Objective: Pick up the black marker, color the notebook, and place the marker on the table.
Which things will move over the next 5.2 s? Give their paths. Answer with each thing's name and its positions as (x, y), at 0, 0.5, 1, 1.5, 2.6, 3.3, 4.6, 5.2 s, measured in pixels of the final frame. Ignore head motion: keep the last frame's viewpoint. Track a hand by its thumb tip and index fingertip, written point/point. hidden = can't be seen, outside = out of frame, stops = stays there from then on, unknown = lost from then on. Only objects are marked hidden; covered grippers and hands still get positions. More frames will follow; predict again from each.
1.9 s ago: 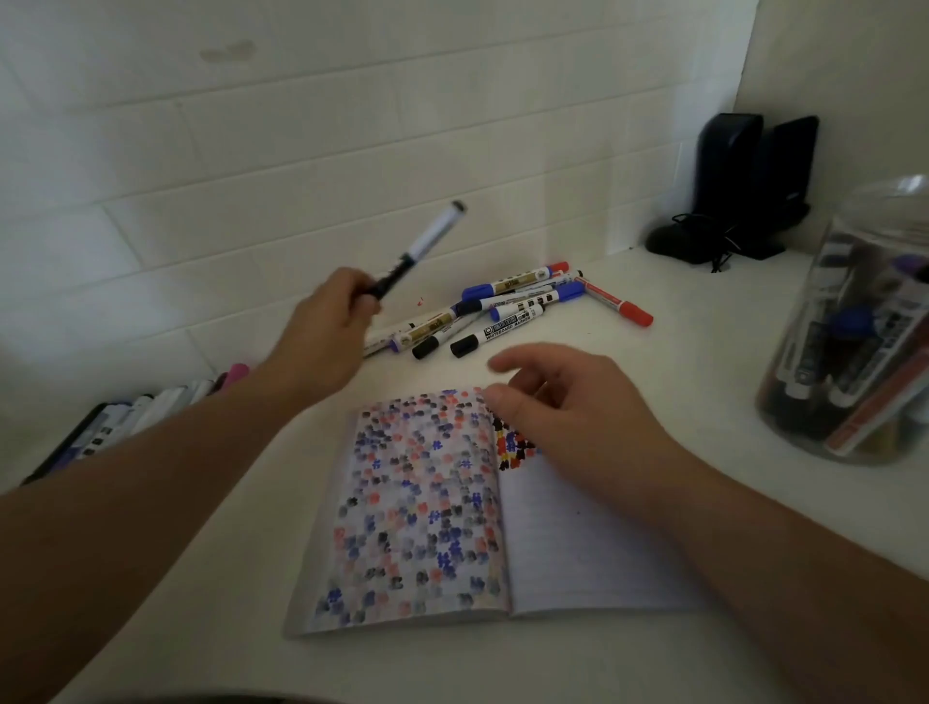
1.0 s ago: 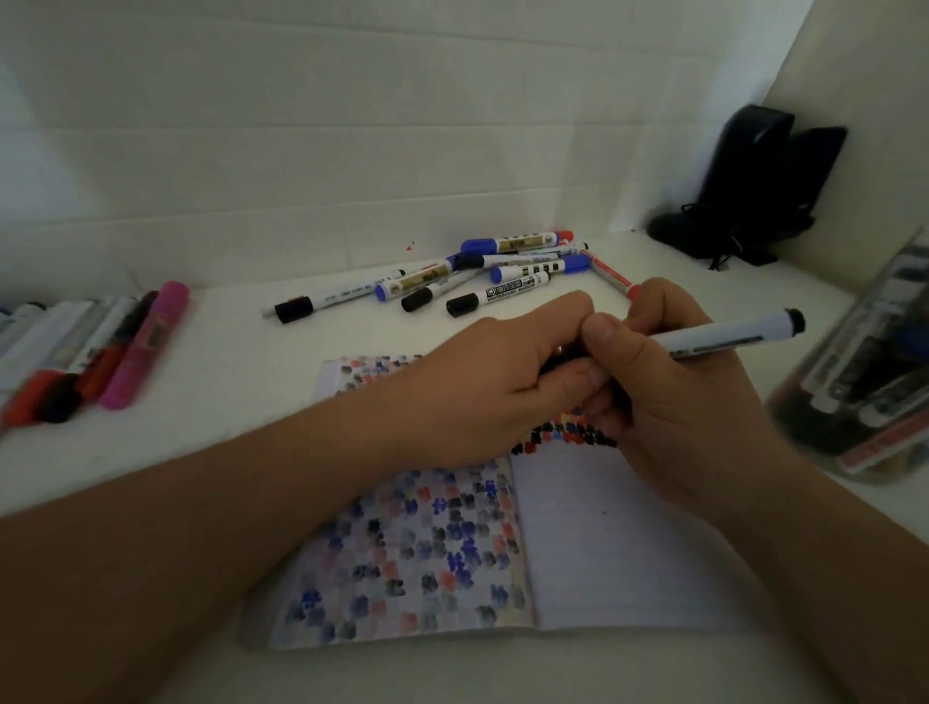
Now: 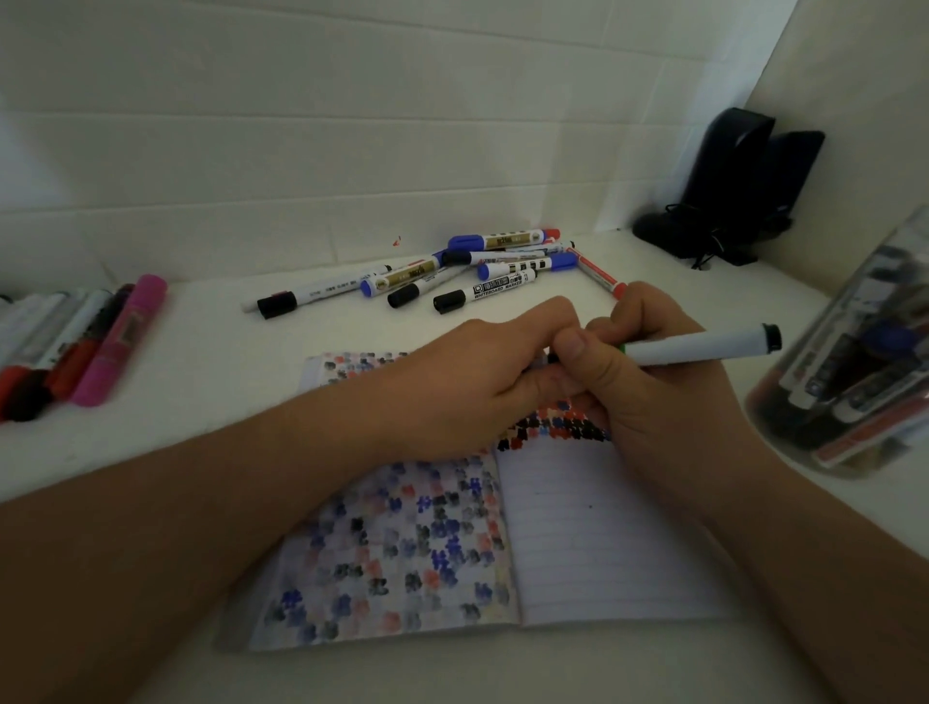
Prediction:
black marker with green-marked white barrel: (660, 350) (674, 368) (643, 377) (646, 376) (642, 377) (691, 342) (625, 295) (222, 346)
left hand: (588, 362)/(574, 363) (514, 415)/(537, 415) (521, 428)/(539, 424) (521, 429)/(540, 423) (518, 423)/(543, 421) (517, 357)/(545, 336) (558, 355)/(542, 349) (238, 338)/(257, 327)
right hand: (570, 331)/(597, 353) (548, 382)/(576, 401) (549, 407)/(579, 420) (552, 406)/(582, 417) (550, 403)/(583, 413) (589, 330)/(617, 345) (566, 291)/(540, 346) (407, 486)/(396, 419)

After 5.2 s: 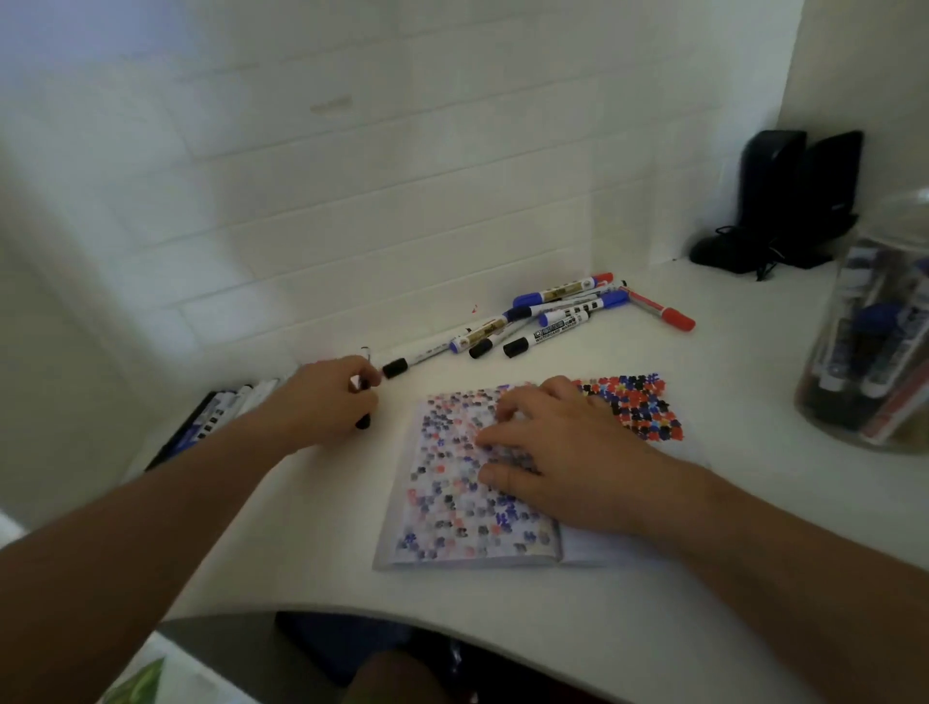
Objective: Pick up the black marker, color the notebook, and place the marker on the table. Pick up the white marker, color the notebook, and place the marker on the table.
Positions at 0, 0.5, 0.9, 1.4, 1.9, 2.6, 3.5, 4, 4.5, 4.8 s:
black marker with green-marked white barrel: (363, 395) (346, 394) (333, 393) stops
slim white marker with pink tip: (409, 351) (409, 351) (409, 351) (412, 304) (636, 349) (625, 372) (619, 389) stops
left hand: (371, 390)/(382, 382) (341, 382)/(341, 387) (371, 363)/(384, 350) (372, 325)/(390, 327) (594, 369)/(597, 380) (562, 423)/(573, 422) (568, 434)/(579, 433) stops
right hand: (475, 467)/(471, 431) (479, 459)/(474, 431) (482, 453)/(475, 432) (490, 436)/(480, 413) (598, 336)/(592, 344) (582, 407)/(593, 398) (587, 416)/(617, 420) stops

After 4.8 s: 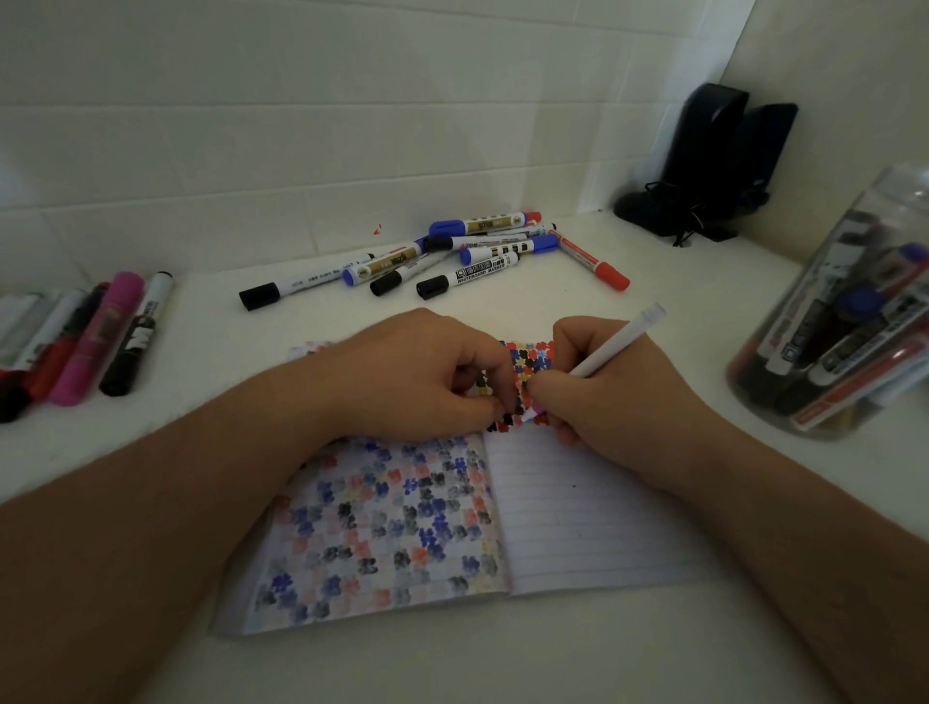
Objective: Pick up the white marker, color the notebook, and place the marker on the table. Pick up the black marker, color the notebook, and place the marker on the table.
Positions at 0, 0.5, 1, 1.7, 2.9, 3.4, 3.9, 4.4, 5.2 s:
slim white marker with pink tip: (601, 357) (651, 310) (622, 324) (582, 299) (127, 290) (82, 311) (29, 336) stops
black-capped marker with speckled white barrel: (299, 284) (299, 284) (299, 284) (299, 284) (299, 284) (259, 225) (615, 327) (608, 332) (608, 354)
left hand: (506, 406)/(522, 406) (508, 352)/(506, 348) (521, 357)/(518, 351) (523, 341)/(520, 335) (154, 283)/(167, 278) (240, 241)/(226, 255) (574, 335)/(607, 320) (556, 339)/(566, 324) (517, 405)/(530, 400)
right hand: (534, 380)/(562, 390) (570, 295)/(578, 319) (544, 318)/(561, 338) (521, 299)/(524, 324) (415, 451)/(393, 401) (439, 414)/(418, 376) (547, 290)/(533, 293) (536, 304)/(536, 308) (537, 382)/(577, 393)

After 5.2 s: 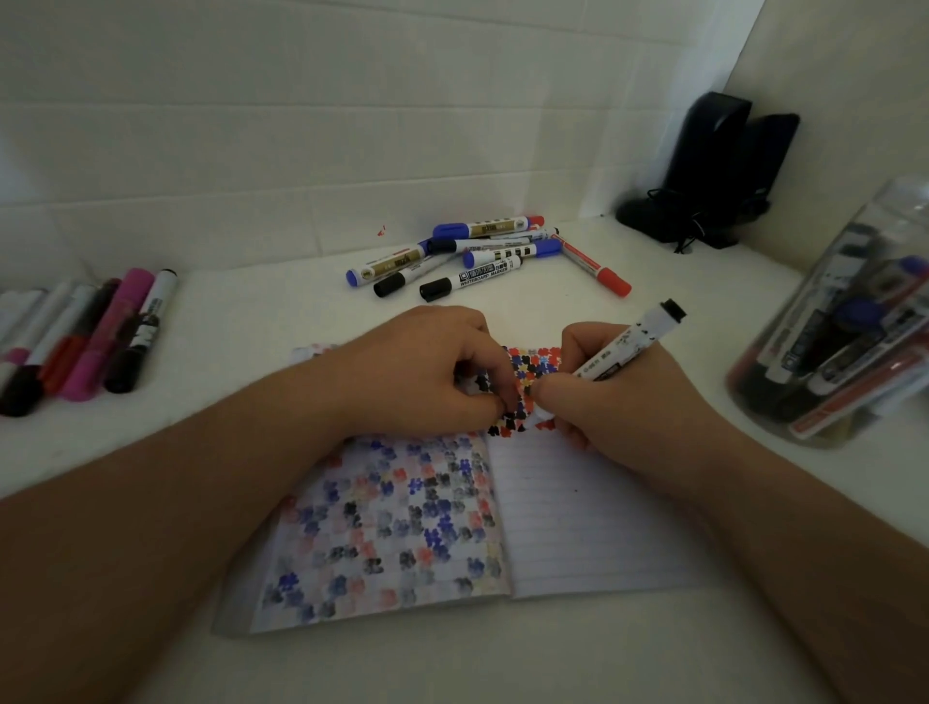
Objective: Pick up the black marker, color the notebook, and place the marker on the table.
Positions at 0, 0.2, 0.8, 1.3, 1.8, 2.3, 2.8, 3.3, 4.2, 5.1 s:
black-capped marker with speckled white barrel: (610, 360) (604, 361) (601, 362) (601, 365) (606, 361) (613, 357) (617, 355) (650, 313) (586, 316) (538, 271)
left hand: (519, 409)/(533, 405) (518, 409)/(531, 407) (516, 408)/(533, 405) (514, 406)/(532, 402) (514, 406)/(530, 401) (511, 405)/(527, 399) (511, 406)/(528, 402) (473, 335)/(492, 300) (491, 325)/(528, 309) (515, 325)/(522, 310)
right hand: (538, 386)/(578, 397) (535, 388)/(577, 397) (531, 386)/(575, 393) (530, 392)/(566, 401) (535, 385)/(573, 391) (540, 380)/(579, 385) (546, 384)/(592, 384) (586, 296)/(596, 300) (572, 301)/(569, 316) (516, 310)/(520, 258)

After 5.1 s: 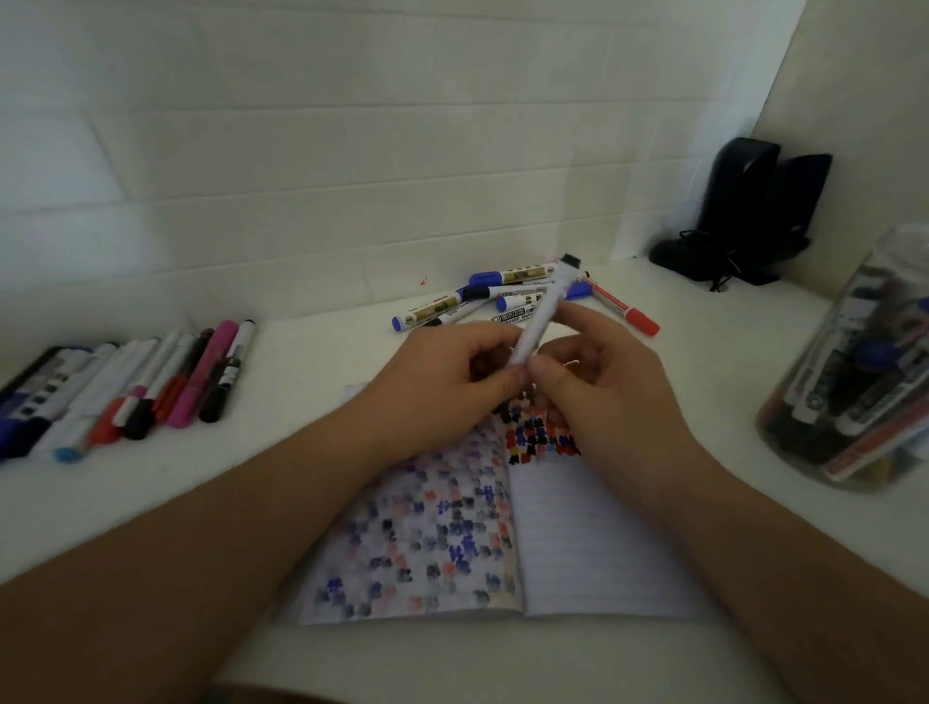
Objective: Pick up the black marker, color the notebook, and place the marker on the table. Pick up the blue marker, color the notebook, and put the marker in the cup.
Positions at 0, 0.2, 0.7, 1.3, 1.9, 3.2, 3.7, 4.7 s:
black-capped marker with speckled white barrel: (539, 322) (432, 300) (243, 334) (242, 363) stops
blue marker with gold label: (431, 309) (431, 309) (431, 309) (431, 309) (491, 262) (578, 413) (703, 305) (620, 402)
left hand: (532, 365)/(540, 352) (432, 325)/(436, 270) (258, 355)/(245, 372) (421, 308)/(426, 280) (453, 288)/(479, 275) (535, 385)/(520, 397) (532, 391)/(556, 383) (534, 447)/(530, 407)
right hand: (533, 352)/(537, 306) (476, 434)/(460, 390) (473, 451)/(457, 440) (476, 434)/(456, 424) (547, 340)/(536, 302) (524, 403)/(525, 381) (682, 334)/(659, 267) (550, 419)/(585, 424)

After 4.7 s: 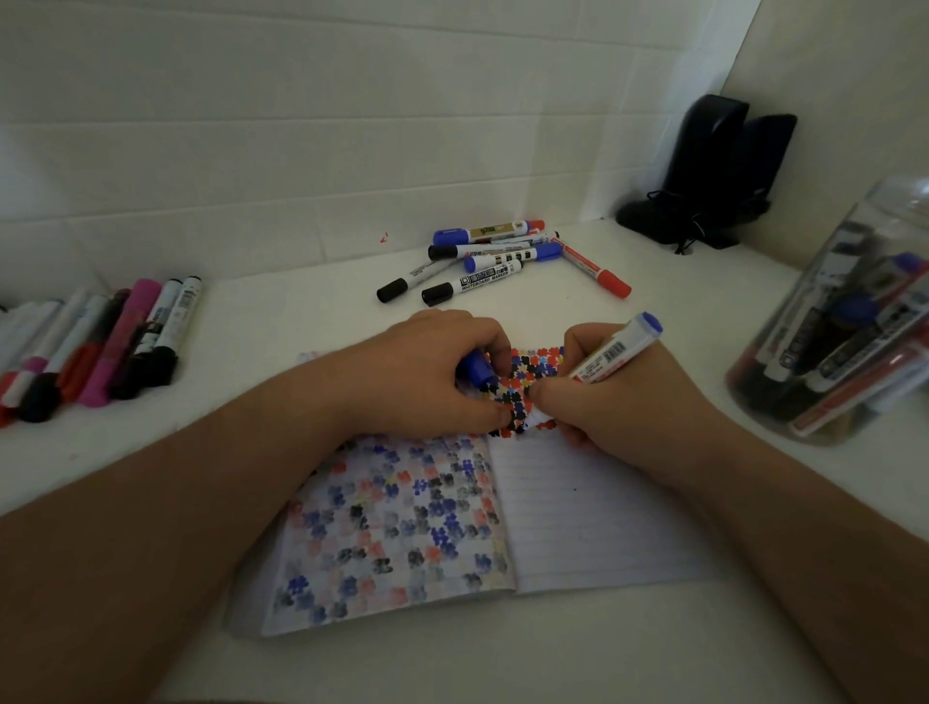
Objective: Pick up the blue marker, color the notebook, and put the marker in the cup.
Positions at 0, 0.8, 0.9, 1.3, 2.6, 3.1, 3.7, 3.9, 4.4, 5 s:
blue marker with gold label: (599, 366) (610, 358) (603, 364) (610, 357) (574, 324) (581, 317) outside outside outside (903, 304)
left hand: (514, 415)/(509, 373) (514, 415)/(511, 372) (514, 415)/(511, 372) (516, 414)/(513, 371) (497, 270)/(530, 329) (530, 284)/(527, 324) (610, 407)/(659, 340) (596, 393)/(632, 332) (590, 393)/(628, 350) (412, 290)/(429, 267)
right hand: (530, 385)/(567, 389) (539, 381)/(571, 384) (533, 383)/(568, 387) (539, 380)/(571, 383) (567, 305)/(559, 320) (568, 301)/(563, 313) outside outside outside/(925, 279) (573, 317)/(556, 281)

